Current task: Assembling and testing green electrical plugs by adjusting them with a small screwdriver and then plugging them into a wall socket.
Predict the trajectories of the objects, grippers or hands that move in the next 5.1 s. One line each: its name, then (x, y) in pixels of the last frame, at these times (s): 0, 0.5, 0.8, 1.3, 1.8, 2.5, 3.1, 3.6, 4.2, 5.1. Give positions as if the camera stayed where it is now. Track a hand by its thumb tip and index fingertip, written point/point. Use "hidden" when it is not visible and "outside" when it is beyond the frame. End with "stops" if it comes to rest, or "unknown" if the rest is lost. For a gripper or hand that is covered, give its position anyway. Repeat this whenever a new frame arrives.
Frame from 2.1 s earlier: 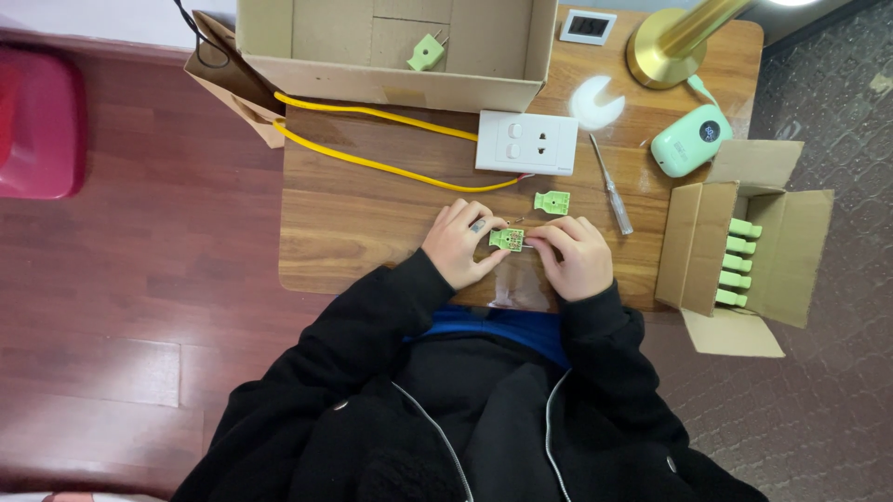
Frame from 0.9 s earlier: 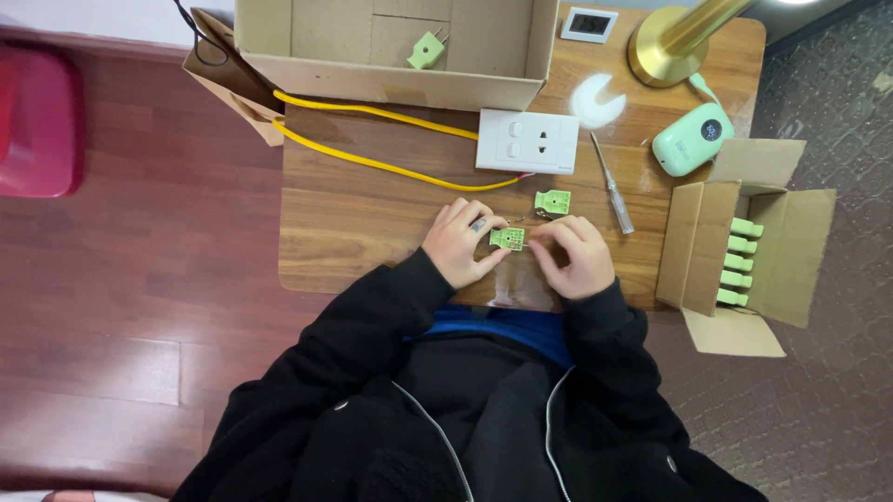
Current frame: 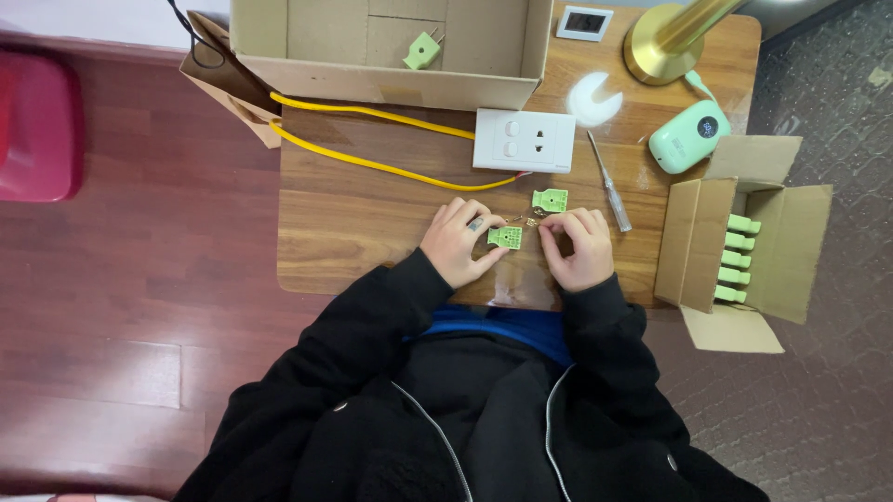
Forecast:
yellow cable: (388, 169) (388, 169) (392, 170) (384, 182) (378, 196) stops
metal plug prong: (539, 212) (539, 212) (539, 212) (539, 212) (539, 212) (539, 212) (539, 212) (539, 212) (541, 215) (523, 234)
metal plug prong: (533, 222) (534, 220) hidden hidden hidden (536, 223) (523, 243) stops
left hand: (503, 250)/(501, 226) (509, 248)/(504, 221) (491, 188)/(495, 187) (478, 204)/(485, 199) (478, 235)/(481, 233) stops
right hand: (542, 226)/(543, 227) (517, 249)/(522, 226) (518, 249)/(523, 229) (518, 250)/(521, 229) (517, 248)/(520, 228) (541, 228)/(544, 225) (530, 240)/(525, 243) (526, 245)/(522, 243) (551, 218)/(553, 220) (543, 234)/(530, 237)

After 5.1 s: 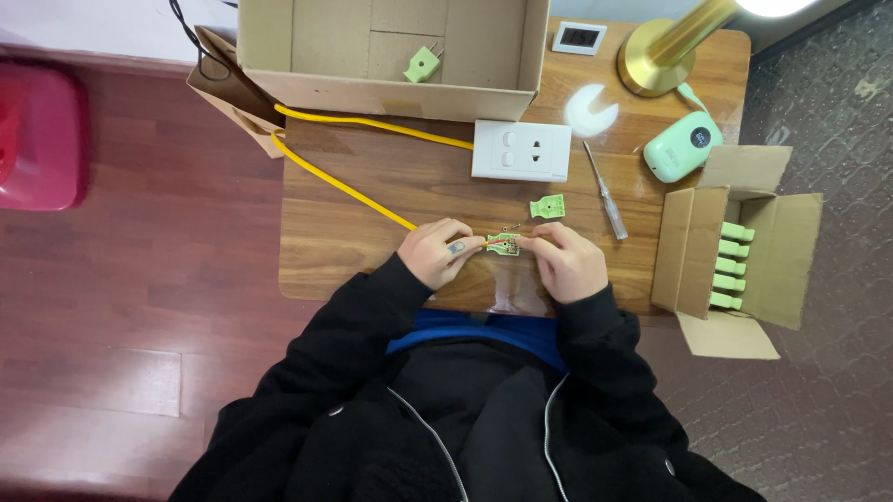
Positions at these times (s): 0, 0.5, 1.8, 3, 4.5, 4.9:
green plug cover shell: (547, 206) (547, 206) (543, 223) (505, 244) (516, 249) (511, 249)
left hand: (480, 246)/(480, 242) (480, 245)/(482, 242) (480, 246)/(482, 243) (493, 253)/(489, 238) (504, 258)/(506, 254) (504, 226)/(495, 230)
right hand: (539, 242)/(527, 245) (553, 222)/(540, 214) (539, 233)/(552, 214) (506, 254)/(510, 238) stops

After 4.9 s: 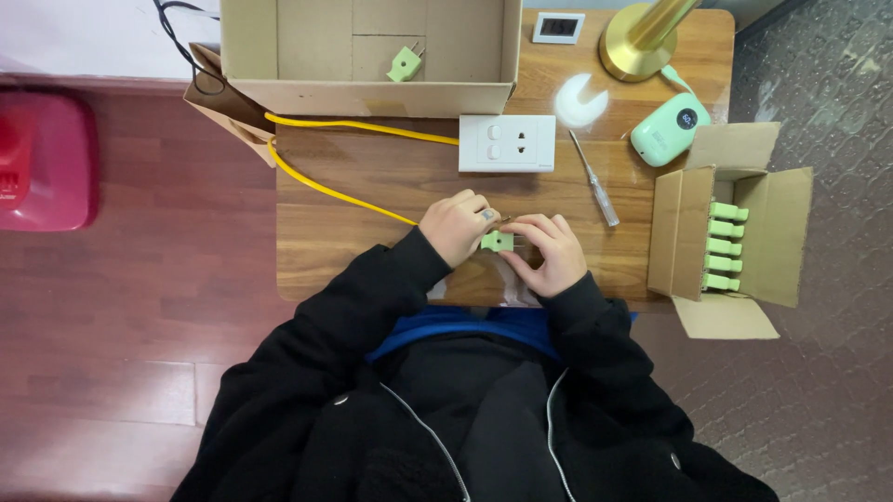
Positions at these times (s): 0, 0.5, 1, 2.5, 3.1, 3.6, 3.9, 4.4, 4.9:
green plug base shell: (498, 243) (497, 243) (507, 244) (503, 246) (504, 246) (492, 226) (484, 202) stops
green plug cover shell: (498, 241) (497, 242) (507, 243) (503, 243) (504, 244) (491, 223) (484, 201) stops
metal plug prong: (519, 236) (518, 236) (519, 237) (519, 238) (515, 224) (511, 212) (492, 183) (498, 185) (501, 187)
metal plug prong: (519, 245) (518, 246) (519, 245) (519, 247) (519, 251) (514, 215) (500, 187) stops
left hand: (493, 219)/(485, 224) (493, 218)/(484, 217) (499, 248)/(489, 239) (488, 252)/(482, 246) (488, 249)/(491, 243) (491, 241)/(484, 229) (483, 216)/(480, 208) (488, 221)/(480, 208) (490, 223)/(485, 208)
right hand: (498, 252)/(502, 229) (499, 252)/(501, 230) (499, 251)/(503, 230) (498, 252)/(501, 231) (498, 252)/(501, 233) (521, 219)/(521, 206) (513, 218)/(513, 219) (507, 218)/(510, 218) (493, 209)/(502, 212)

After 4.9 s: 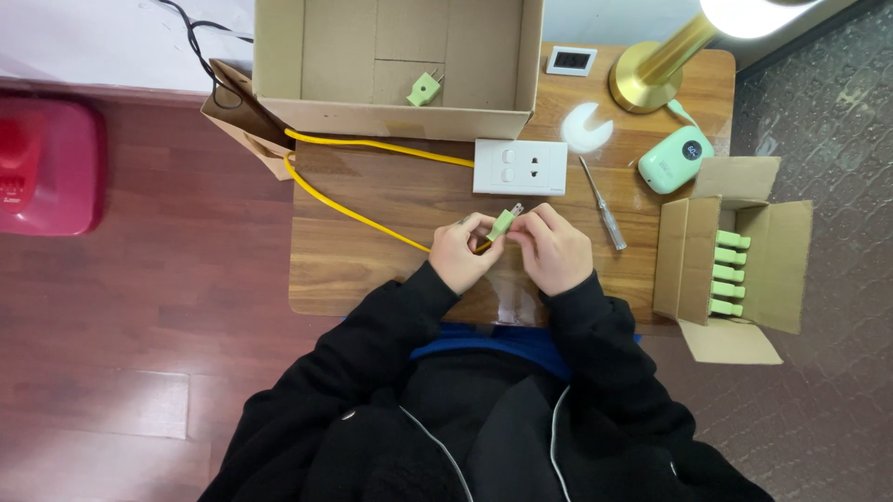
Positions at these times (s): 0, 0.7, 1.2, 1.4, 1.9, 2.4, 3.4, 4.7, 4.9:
small clear-handled screwdriver: (603, 206) (603, 206) (603, 206) (603, 207) (603, 227) (546, 250) stops
right hand: (509, 229)/(518, 232) (508, 230)/(516, 233) (583, 224)/(593, 216) (606, 229)/(623, 219) (611, 237)/(623, 235) (566, 264)/(567, 257) (557, 261)/(551, 242) (554, 257)/(554, 241) (556, 258)/(557, 235)

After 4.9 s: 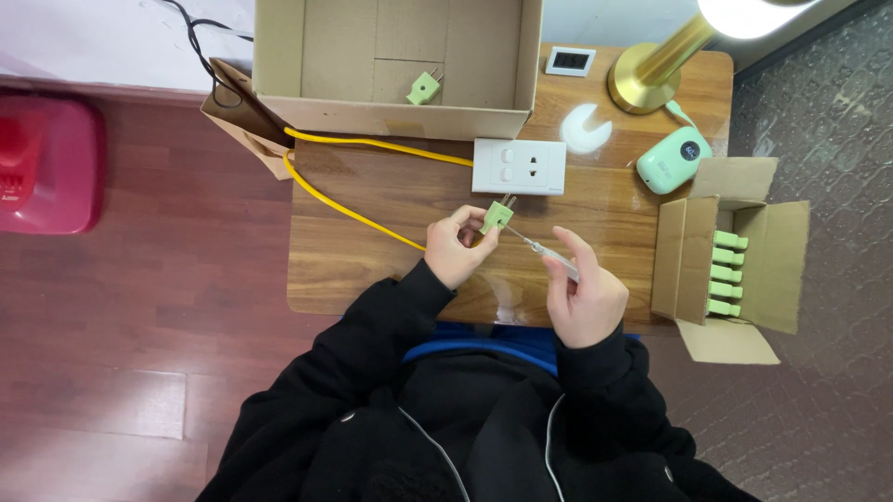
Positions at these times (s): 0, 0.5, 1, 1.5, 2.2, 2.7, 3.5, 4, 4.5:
small clear-handled screwdriver: (540, 250) (539, 250) (540, 248) (539, 249) (540, 249) (540, 249) (542, 251) (593, 239) (605, 221)
right hand: (552, 256)/(553, 232) (550, 254)/(543, 237) (550, 261)/(552, 254) (547, 253)/(557, 266) (548, 252)/(559, 268) (551, 259)/(554, 257) (552, 250)/(563, 273) (606, 239)/(611, 245) (604, 237)/(620, 235)

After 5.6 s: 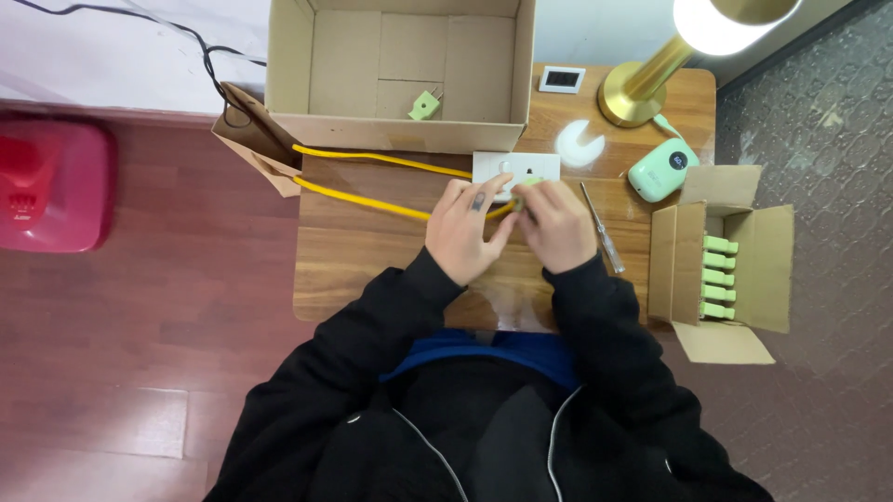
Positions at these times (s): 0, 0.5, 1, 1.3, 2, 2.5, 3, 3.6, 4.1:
green plug base shell: (527, 188) (539, 169) stops
green plug cover shell: (527, 187) (539, 169) stops
yellow cable: (398, 209) (410, 178) stops
left hand: (512, 215)/(512, 174) (497, 219)/(507, 205) (509, 199)/(504, 165) (507, 201)/(505, 165) (512, 212)/(501, 178) (509, 206)/(496, 190) (507, 204)/(494, 166) stops
right hand: (523, 206)/(515, 189) (531, 173)/(535, 163) stops

